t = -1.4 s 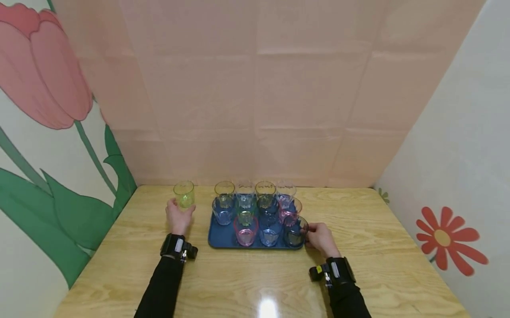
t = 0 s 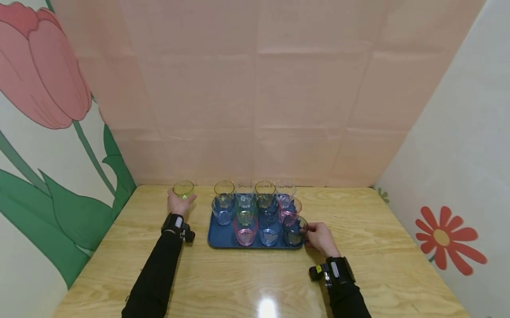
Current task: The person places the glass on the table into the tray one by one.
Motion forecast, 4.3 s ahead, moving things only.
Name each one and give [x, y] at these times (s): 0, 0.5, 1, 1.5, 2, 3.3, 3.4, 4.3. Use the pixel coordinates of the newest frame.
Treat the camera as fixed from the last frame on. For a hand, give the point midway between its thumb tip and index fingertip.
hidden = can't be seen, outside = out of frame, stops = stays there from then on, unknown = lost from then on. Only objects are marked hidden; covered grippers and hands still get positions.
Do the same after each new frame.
yellow-green drinking glass: [184, 192] [183, 191] [184, 194] [182, 200] [191, 209] [200, 216] [201, 217] [219, 230]
left hand: [196, 192] [196, 192] [197, 192] [198, 197] [207, 205] [218, 212] [220, 213] [235, 228]

